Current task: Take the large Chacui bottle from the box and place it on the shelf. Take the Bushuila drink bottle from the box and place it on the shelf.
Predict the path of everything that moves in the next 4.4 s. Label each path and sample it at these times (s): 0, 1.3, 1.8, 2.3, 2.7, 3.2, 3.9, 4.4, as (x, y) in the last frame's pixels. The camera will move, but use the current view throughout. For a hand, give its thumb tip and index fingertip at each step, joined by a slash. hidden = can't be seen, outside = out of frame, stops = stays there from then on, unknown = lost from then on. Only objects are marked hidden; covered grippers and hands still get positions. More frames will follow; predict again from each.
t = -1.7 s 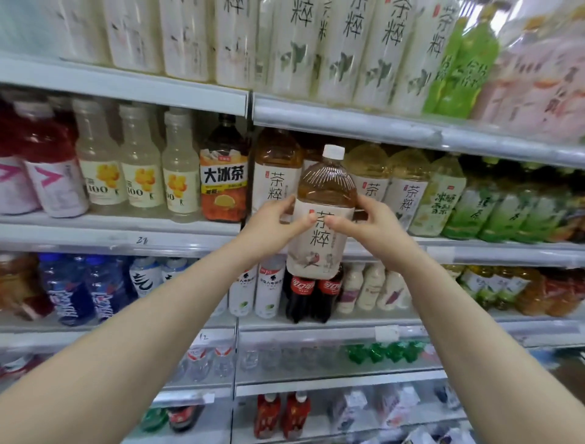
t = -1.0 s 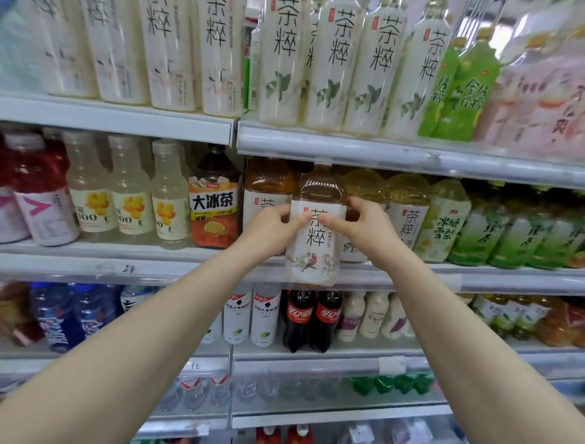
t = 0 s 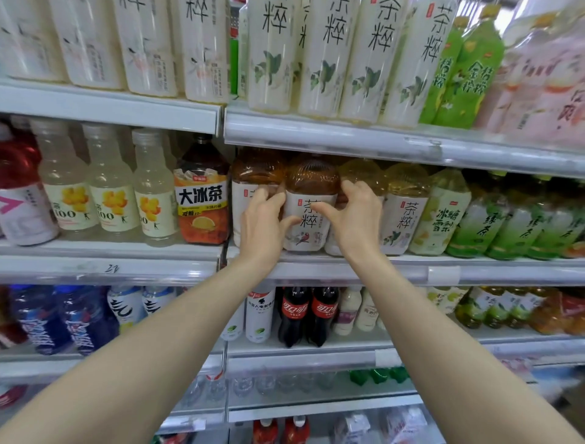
left hand: (298, 217)/(284, 209) (277, 253)/(278, 225) (185, 343)/(188, 319) outside/(145, 433) outside outside outside outside
right hand: (313, 201)/(332, 199) (307, 252)/(312, 214) (227, 350)/(228, 319) outside/(178, 420) outside outside outside outside

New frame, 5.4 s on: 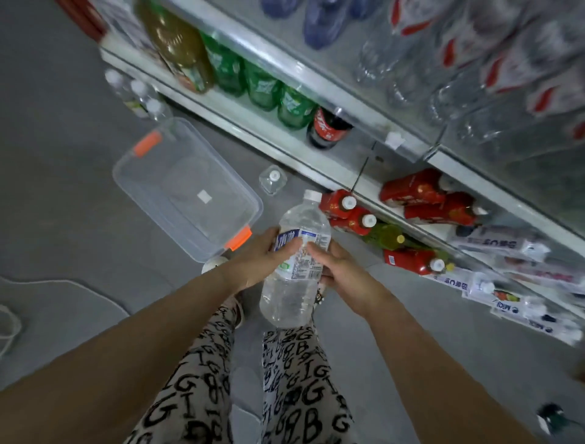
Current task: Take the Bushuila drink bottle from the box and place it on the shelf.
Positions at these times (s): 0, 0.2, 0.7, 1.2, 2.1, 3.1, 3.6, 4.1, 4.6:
clear Bushuila bottle with blue label: (296, 261) (312, 248) (410, 107) hidden hidden hidden hidden hidden hidden
left hand: (308, 234)/(300, 232) (304, 223)/(305, 202) unknown
right hand: (303, 244)/(302, 234) (302, 248)/(313, 216) unknown

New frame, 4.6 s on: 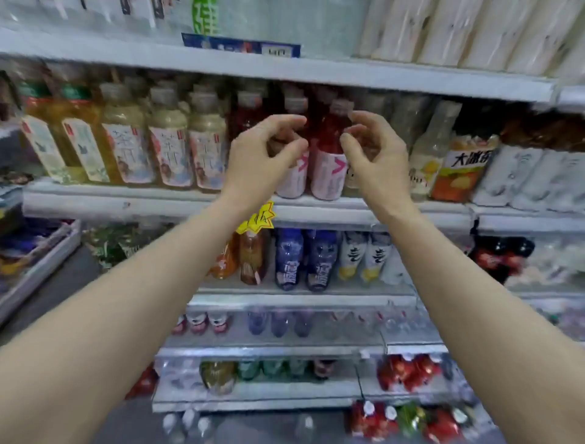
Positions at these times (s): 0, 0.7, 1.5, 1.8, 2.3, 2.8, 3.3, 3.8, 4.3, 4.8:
clear Bushuila bottle with blue label: (305, 427) (305, 427) (305, 427) (308, 437) (309, 437) (332, 436) outside (324, 420) (327, 324) (344, 197)
left hand: (303, 143)/(308, 122) (300, 382)/(303, 365) (297, 442)/(294, 420) (303, 443)/(302, 430) outside/(307, 434) (324, 441)/(326, 429) (330, 428)/(321, 421) (323, 391)/(320, 379) (329, 295)/(323, 295) (350, 142)/(343, 157)
right hand: (346, 137)/(347, 119) (333, 384)/(330, 367) outside/(326, 434) outside/(315, 434) outside/(312, 430) (328, 441)/(334, 423) (335, 437)/(335, 423) (336, 406)/(333, 389) (342, 308)/(338, 294) (371, 157)/(363, 158)

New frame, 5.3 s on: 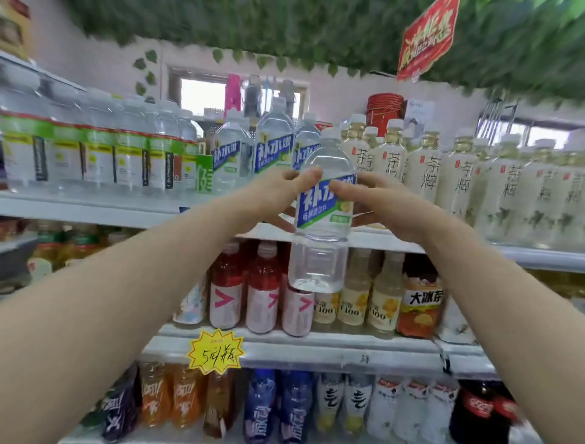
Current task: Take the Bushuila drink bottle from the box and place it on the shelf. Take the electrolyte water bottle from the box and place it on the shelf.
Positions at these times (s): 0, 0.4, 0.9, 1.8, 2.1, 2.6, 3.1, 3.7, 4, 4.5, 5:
clear Bushuila bottle with blue label: (323, 212) (325, 151) (314, 156) (315, 162) (312, 170) stops
left hand: (321, 169)/(318, 185) (321, 116)/(322, 137) (306, 134)/(310, 134) (298, 204)/(299, 172) (292, 207)/(294, 181) (226, 301)/(234, 287) outside/(121, 437) outside outside outside outside
right hand: (332, 186)/(326, 185) (330, 132)/(330, 127) (315, 146)/(321, 132) (323, 179)/(328, 154) (319, 190)/(327, 165) (267, 299)/(267, 283) outside outside outside outside outside

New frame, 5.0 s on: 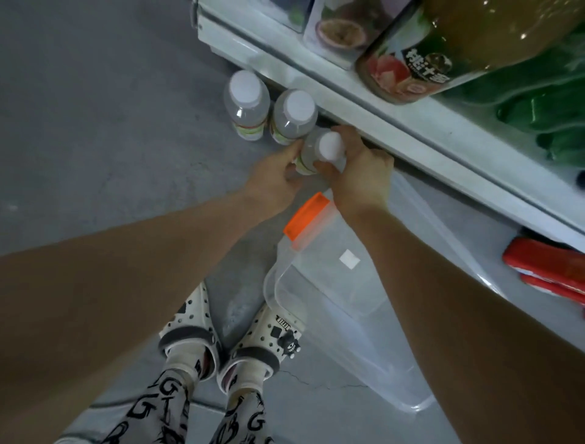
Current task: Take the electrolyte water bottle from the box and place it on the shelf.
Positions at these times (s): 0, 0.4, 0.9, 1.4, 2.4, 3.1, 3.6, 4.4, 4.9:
electrolyte water bottle with green and white label: (320, 151) (307, 158) (284, 247) hidden hidden hidden hidden hidden hidden
left hand: (302, 180)/(307, 141) (302, 188)/(295, 140) (277, 296)/(289, 188) unknown
right hand: (320, 161)/(333, 134) (315, 158)/(328, 138) (338, 144)/(346, 146) unknown

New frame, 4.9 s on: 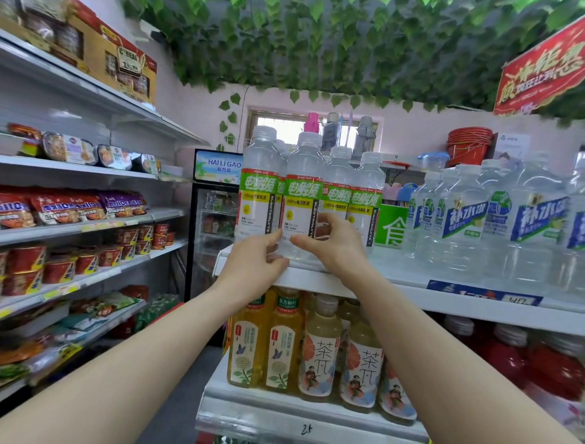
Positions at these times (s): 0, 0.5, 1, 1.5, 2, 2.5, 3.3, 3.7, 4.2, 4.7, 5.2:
electrolyte water bottle with green and white label: (302, 197) (305, 199) (310, 216) hidden hidden hidden hidden hidden hidden hidden hidden
left hand: (285, 256)/(281, 222) (293, 260)/(281, 223) (269, 367)/(274, 343) outside outside outside outside outside outside outside outside
right hand: (290, 235)/(309, 217) (292, 238)/(313, 217) (311, 344)/(309, 333) outside outside outside outside outside outside outside outside

